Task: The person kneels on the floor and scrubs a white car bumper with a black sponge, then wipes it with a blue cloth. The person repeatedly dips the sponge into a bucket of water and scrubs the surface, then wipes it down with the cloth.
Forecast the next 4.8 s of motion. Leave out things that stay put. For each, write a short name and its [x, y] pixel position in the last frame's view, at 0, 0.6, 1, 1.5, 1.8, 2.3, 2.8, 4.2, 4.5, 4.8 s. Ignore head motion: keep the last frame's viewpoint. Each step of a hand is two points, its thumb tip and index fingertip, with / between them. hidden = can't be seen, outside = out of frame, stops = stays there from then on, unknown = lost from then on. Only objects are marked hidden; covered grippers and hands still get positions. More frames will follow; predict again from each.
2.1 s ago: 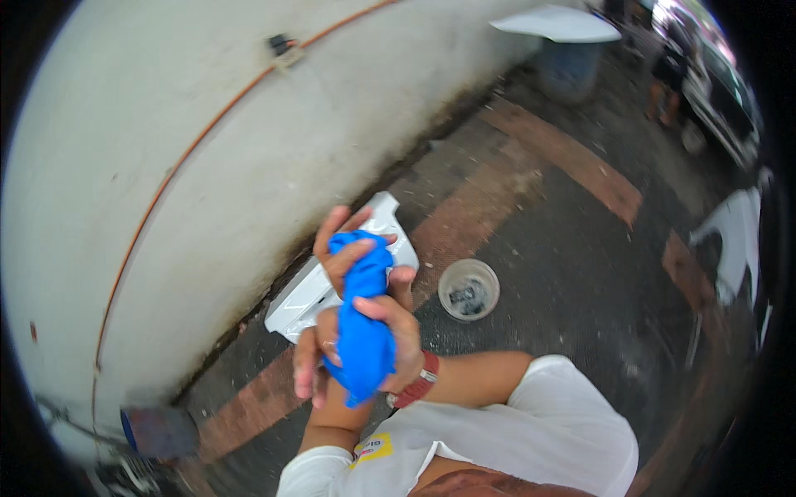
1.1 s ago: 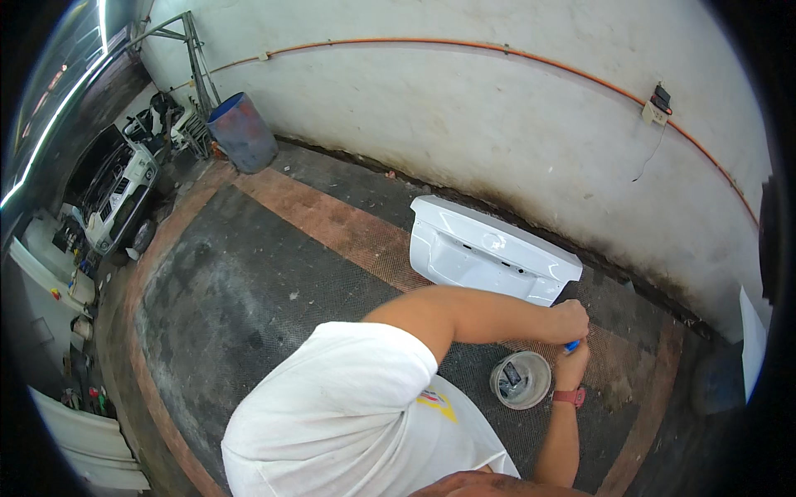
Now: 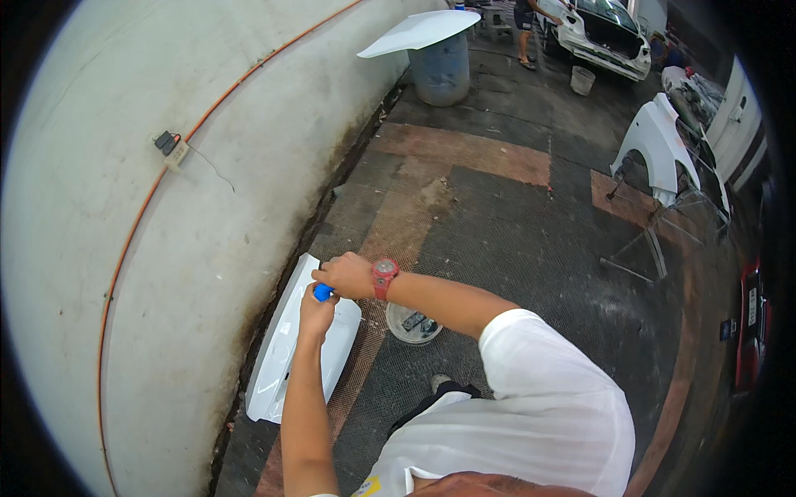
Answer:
blue cloth: [323, 292] [381, 365] [357, 391] [363, 408] [340, 449] [324, 493] outside [207, 437] [214, 416] [219, 379]
left hand: [338, 298]/[332, 292] [378, 376]/[373, 377] [354, 387]/[351, 379] [356, 419]/[345, 405] [343, 459]/[330, 442] outside/[303, 493] outside/[300, 488] [207, 445]/[198, 434] [205, 412]/[209, 409] [221, 382]/[223, 378]
right hand: [337, 293]/[322, 275] [410, 368]/[406, 343] [387, 394]/[375, 373] [372, 407]/[378, 397] [356, 449]/[358, 444] [318, 488]/[321, 480] outside/[276, 483] [213, 438]/[209, 423] [207, 406]/[214, 393] [214, 369]/[229, 376]

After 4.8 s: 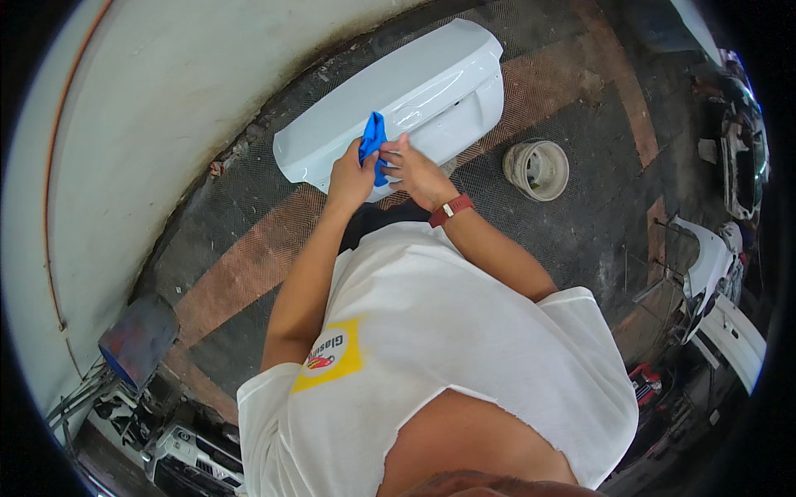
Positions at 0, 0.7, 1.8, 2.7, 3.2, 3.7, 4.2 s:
blue cloth: [373, 145] [339, 104] [326, 99] [483, 25] [467, 26] [366, 67] [276, 141]
left hand: [380, 154]/[371, 141] [311, 171]/[317, 180] [310, 190]/[322, 200] [289, 195]/[299, 203] [295, 189]/[309, 201] [308, 186]/[321, 196] [324, 182]/[330, 193]
right hand: [404, 134]/[386, 143] [332, 94]/[338, 92] [336, 107]/[327, 103] [471, 18]/[477, 15] [458, 28]/[468, 25] [362, 80]/[364, 72] [276, 159]/[275, 149]

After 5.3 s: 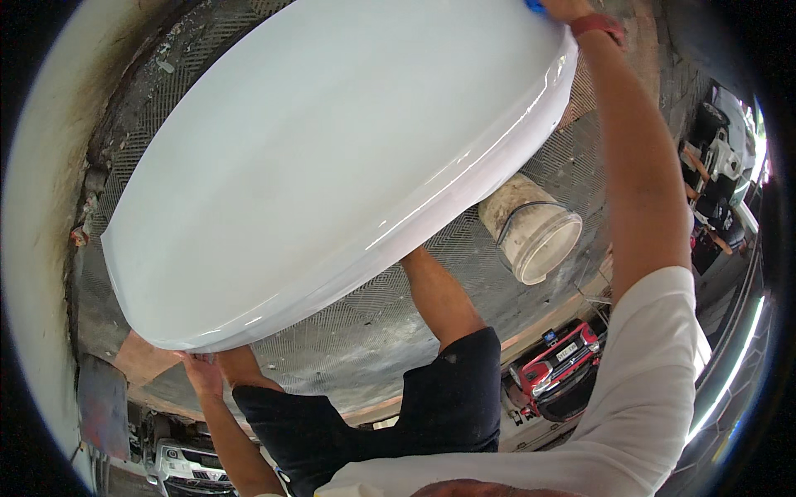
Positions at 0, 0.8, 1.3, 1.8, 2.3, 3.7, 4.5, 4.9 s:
blue cloth: [535, 6] [234, 106] [138, 308] [288, 117] [574, 70] [243, 399] [153, 290] [415, 58]
left hand: [173, 351]/[185, 336] [186, 344]/[203, 327] [199, 338]/[214, 317] [171, 351]/[194, 331] [178, 342]/[182, 334] [259, 446]/[257, 410] [203, 330]/[213, 318] [186, 339]/[199, 327]
right hand: outside [255, 149]/[238, 121] [152, 337]/[142, 318] [321, 163]/[299, 143] [573, 53]/[569, 32] [246, 400]/[248, 367] [181, 310]/[158, 302] [441, 94]/[402, 66]

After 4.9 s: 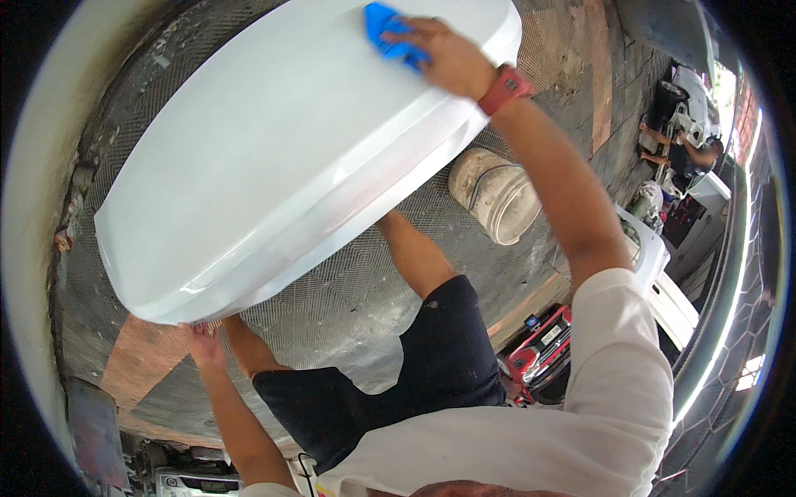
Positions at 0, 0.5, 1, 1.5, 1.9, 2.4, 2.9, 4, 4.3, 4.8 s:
blue cloth: [393, 34] [521, 45] [370, 140] [138, 296] [195, 304] [482, 84] [510, 60] [240, 301] [310, 227] [492, 120]
left hand: [176, 325]/[188, 316] [169, 331]/[177, 322] [175, 326]/[193, 310] [170, 345]/[190, 302] [176, 346]/[198, 308] [164, 350]/[183, 322] [164, 346]/[181, 322] [156, 331]/[199, 309] [157, 339]/[190, 310] [158, 341]/[174, 319]
right hand: [413, 59]/[384, 39] [518, 36]/[512, 22] [351, 180]/[340, 141] [167, 333]/[148, 318] [229, 322]/[216, 318] [475, 119]/[473, 85] [502, 69]/[510, 58] [270, 306]/[247, 308] [342, 252]/[325, 249] [494, 114]/[492, 93]

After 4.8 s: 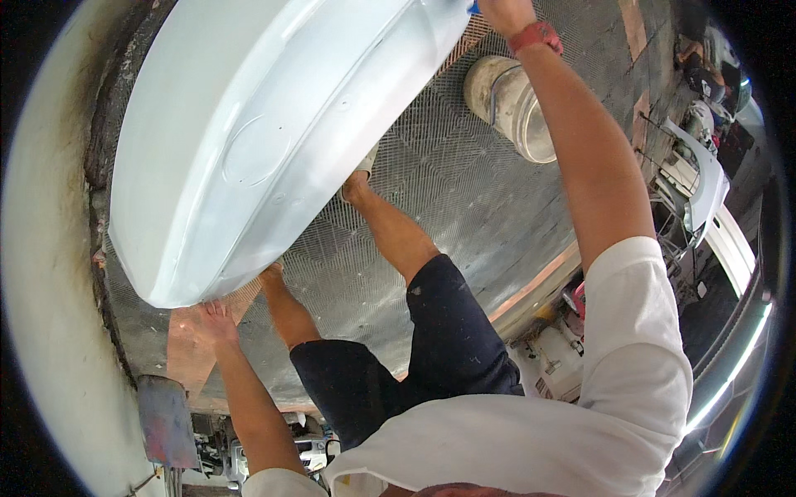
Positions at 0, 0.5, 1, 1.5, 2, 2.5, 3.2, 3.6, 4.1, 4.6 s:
blue cloth: [475, 7] [360, 111] [266, 233] [281, 203] [416, 33] [346, 147] [304, 236] [269, 261] [461, 54] [345, 133]
left hand: [179, 321]/[197, 297] [177, 316]/[201, 291] [179, 312]/[206, 283] [177, 313]/[203, 285] [176, 313]/[194, 295] [175, 319]/[192, 296] [180, 317]/[199, 284] [179, 316]/[201, 284] [180, 314]/[198, 289] [182, 311]/[206, 286]
right hand: [475, 0]/outside [427, 15]/outside [255, 255]/[261, 222] [290, 195]/[303, 189] outside [478, 3]/[478, 1] [310, 222]/[313, 216] [288, 244]/[275, 242] [447, 34]/[445, 32] [319, 152]/[341, 117]

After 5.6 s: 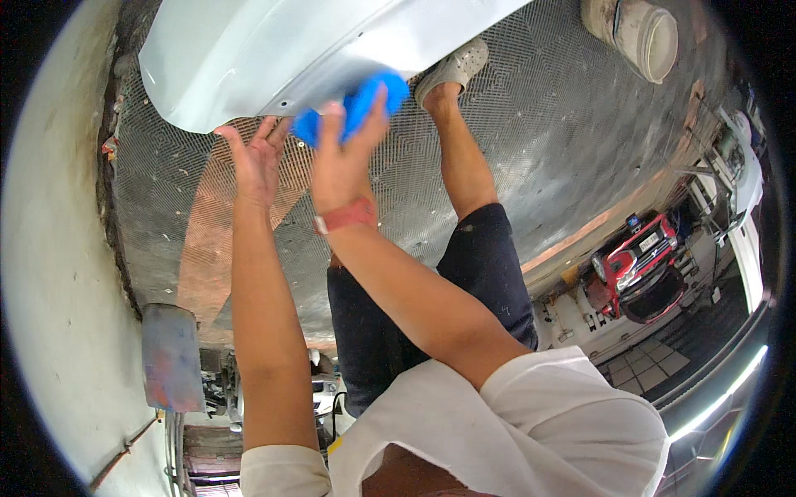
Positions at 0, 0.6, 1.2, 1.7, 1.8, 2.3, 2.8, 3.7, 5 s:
blue cloth: [353, 107] [412, 75] [360, 114] [352, 96] [450, 4] [227, 166] [346, 313] [567, 416] [586, 408]
left hand: [214, 127]/[281, 112] [217, 128]/[273, 113] [228, 126]/[280, 111] [215, 140]/[277, 113] [215, 148]/[277, 110] [221, 194]/[264, 140] [306, 284]/[313, 273] [556, 414]/[560, 375] [570, 410]/[590, 393]
right hand: [335, 110]/[384, 92] [432, 69]/[427, 70] [380, 101]/[356, 103] [377, 67]/[390, 54] outside [226, 188]/[217, 151] [398, 291]/[412, 233] [588, 443]/[595, 438] [597, 409]/[604, 407]

